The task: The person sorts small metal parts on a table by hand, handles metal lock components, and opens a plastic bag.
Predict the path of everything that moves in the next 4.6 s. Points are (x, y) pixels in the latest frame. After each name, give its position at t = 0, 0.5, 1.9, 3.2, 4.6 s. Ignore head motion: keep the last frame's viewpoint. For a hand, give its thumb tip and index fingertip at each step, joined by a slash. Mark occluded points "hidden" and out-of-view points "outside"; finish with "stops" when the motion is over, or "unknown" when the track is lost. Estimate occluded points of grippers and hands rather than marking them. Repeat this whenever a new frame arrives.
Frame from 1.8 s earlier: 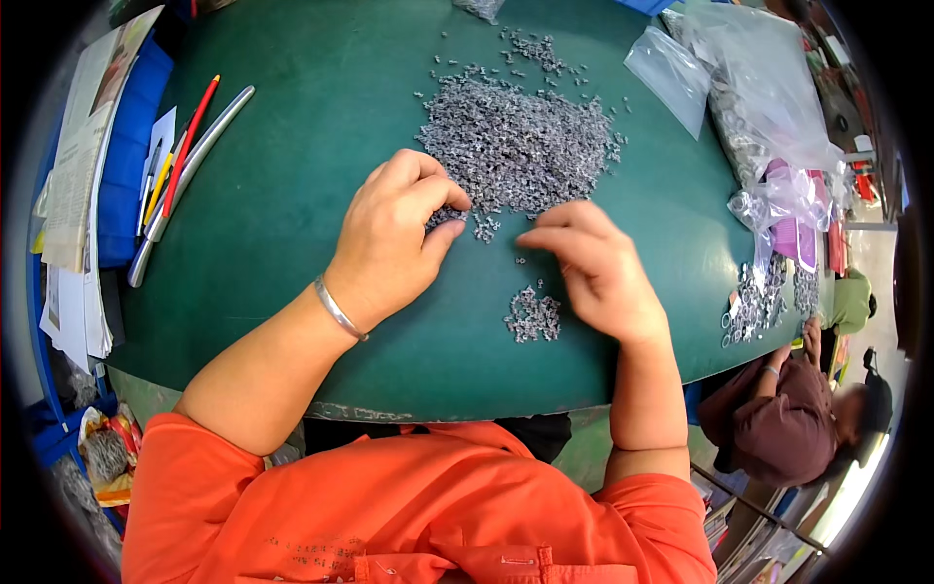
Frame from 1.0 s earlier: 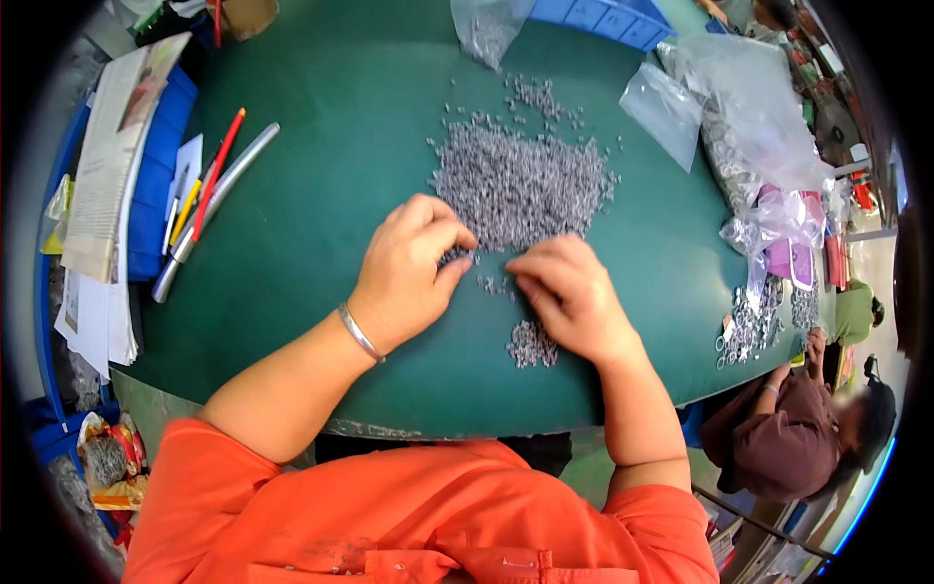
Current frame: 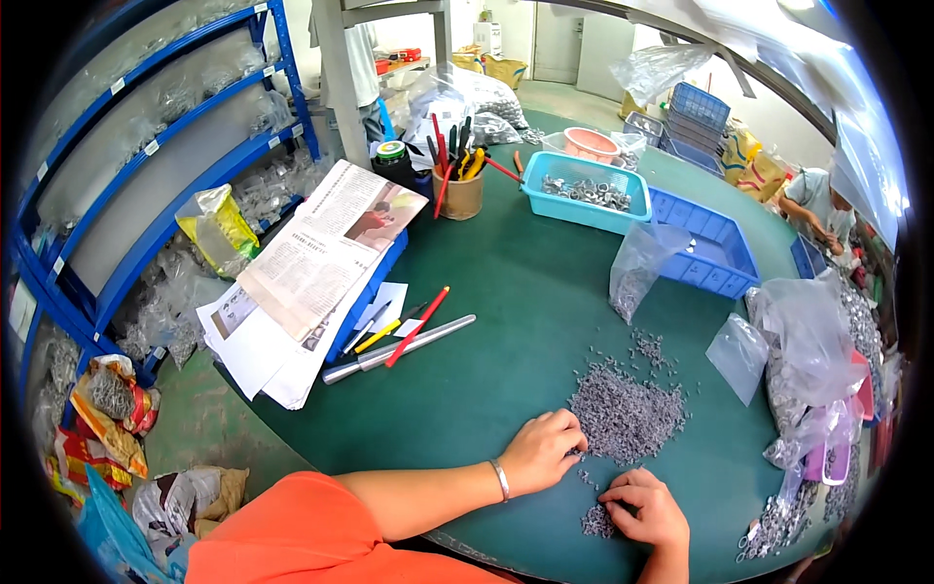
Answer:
right hand: (609, 506)/(604, 499) (594, 492)/(597, 475) (617, 486)/(619, 480) (604, 483)/(609, 477) (586, 493)/(589, 480)

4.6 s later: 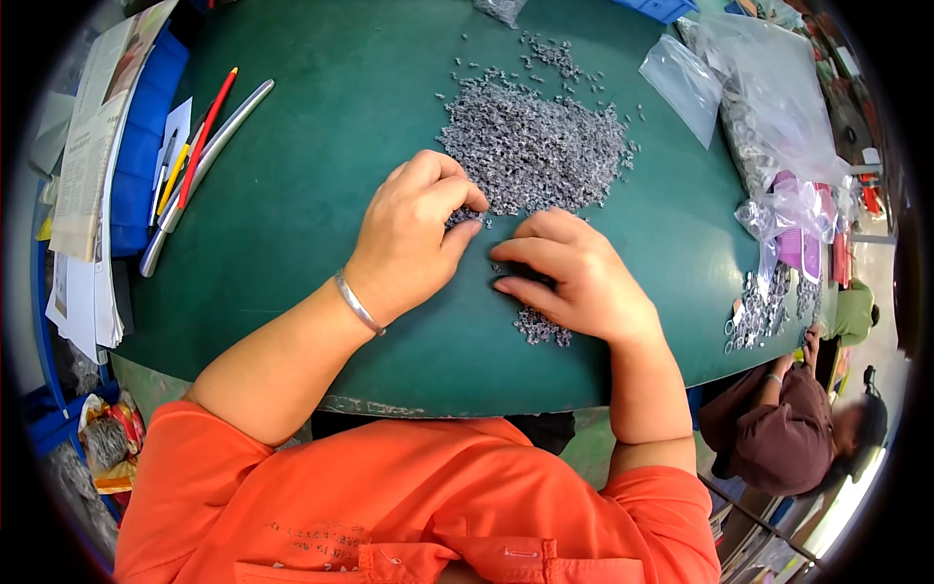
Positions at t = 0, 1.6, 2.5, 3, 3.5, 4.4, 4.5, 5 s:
right hand: (513, 281)/(512, 261) (543, 252)/(536, 240) (538, 236)/(538, 229) (532, 250)/(529, 241) (567, 234)/(562, 226) (521, 281)/(518, 270) (523, 273)/(521, 264) (529, 265)/(525, 255)

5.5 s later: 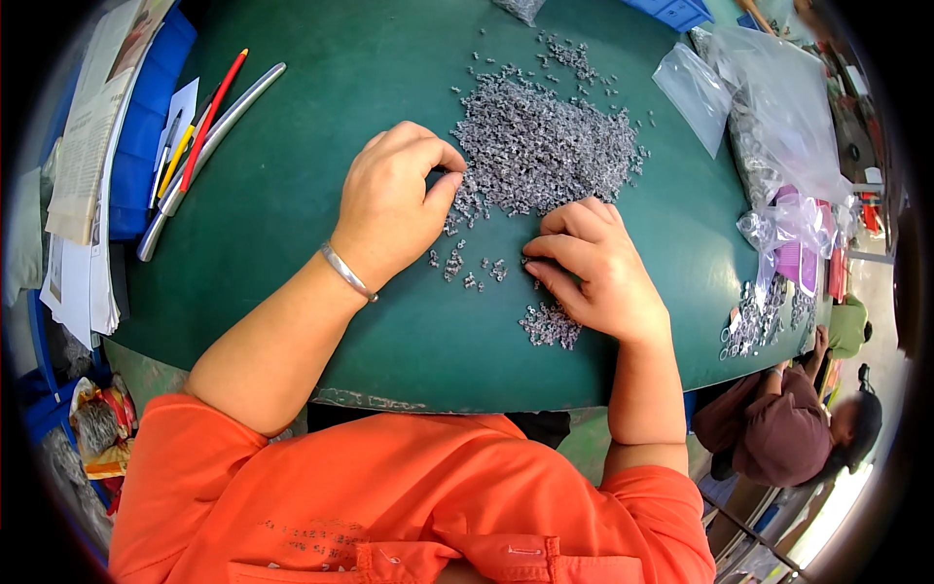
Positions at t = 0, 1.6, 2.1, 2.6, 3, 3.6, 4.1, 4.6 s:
right hand: (540, 263)/(534, 251) (513, 287)/(512, 272) (549, 261)/(529, 247) (540, 279)/(525, 271) (516, 285)/(511, 271) (548, 257)/(545, 246) (538, 302)/(528, 286) (525, 251)/(522, 239)

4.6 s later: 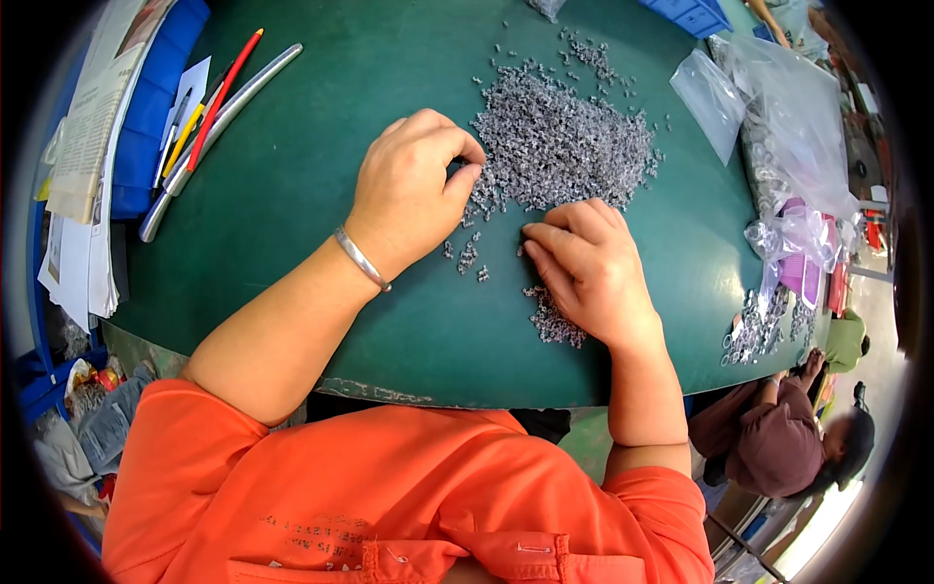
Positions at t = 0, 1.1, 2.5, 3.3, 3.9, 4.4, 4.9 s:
left hand: (466, 164)/(468, 157) (490, 261)/(493, 253) (481, 189)/(484, 173) (444, 187)/(451, 178) (437, 187)/(444, 176) stops
right hand: (538, 248)/(537, 235) (537, 268)/(555, 254) (535, 277)/(534, 265) (512, 276)/(479, 252) (570, 287)/(571, 275) (548, 297)/(541, 282) (543, 294)/(568, 295)

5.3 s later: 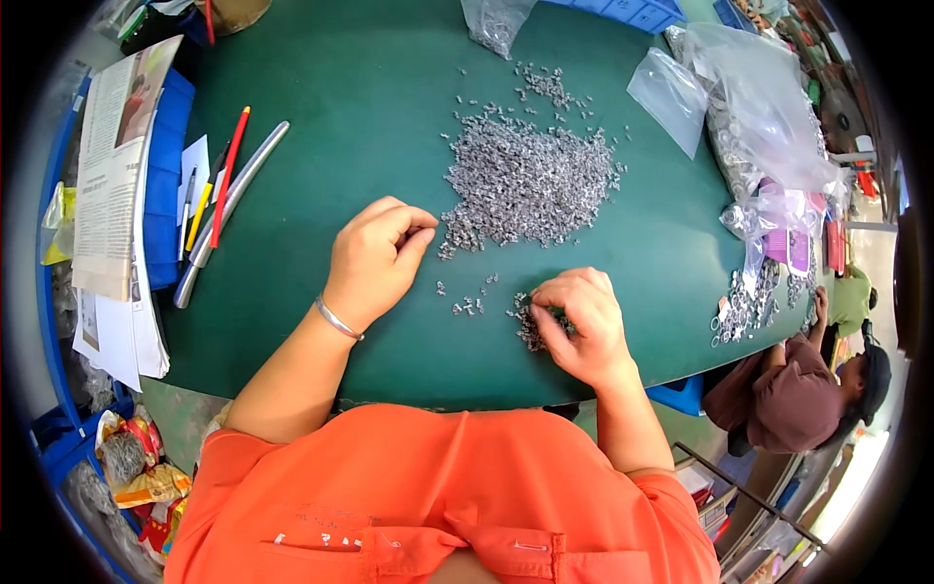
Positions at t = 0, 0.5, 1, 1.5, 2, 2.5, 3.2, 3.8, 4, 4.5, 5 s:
left hand: (425, 232)/(428, 222) (425, 230)/(428, 221) (425, 229)/(429, 220) (426, 230)/(429, 220) (457, 296)/(464, 294) (453, 289)/(460, 284) (428, 299)/(436, 297) (424, 282)/(429, 274) (429, 285)/(433, 282) stops
right hand: (536, 305)/(538, 298) (524, 294)/(517, 282) (509, 301)/(495, 291) (499, 314)/(495, 303) (499, 308)/(501, 299) (492, 306)/(490, 297) (479, 313)/(477, 307) (467, 316)/(467, 307) (454, 298)/(456, 291) (461, 295)/(464, 288) (474, 296)/(474, 290)

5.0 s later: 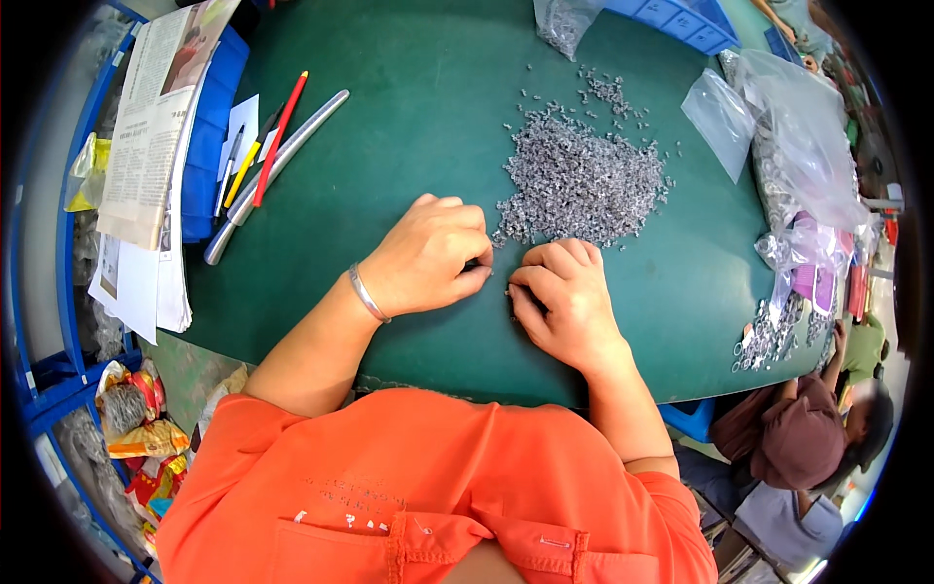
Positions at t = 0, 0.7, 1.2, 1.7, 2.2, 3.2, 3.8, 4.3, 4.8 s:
small grey metal part: hidden (497, 271) (520, 248) hidden hidden hidden hidden hidden hidden
left hand: (480, 270)/(477, 266) (486, 270)/(485, 264) (503, 248)/(502, 234) outside outside (527, 271)/(536, 266) (468, 178)/(470, 168) stops
right hand: (518, 289)/(519, 282) (527, 311)/(523, 304) (528, 291)/(526, 283) (532, 277)/(531, 270) (560, 261)/(550, 237) (523, 340)/(535, 292) (543, 312)/(517, 285) (608, 299)/(613, 288) (580, 301)/(586, 300)

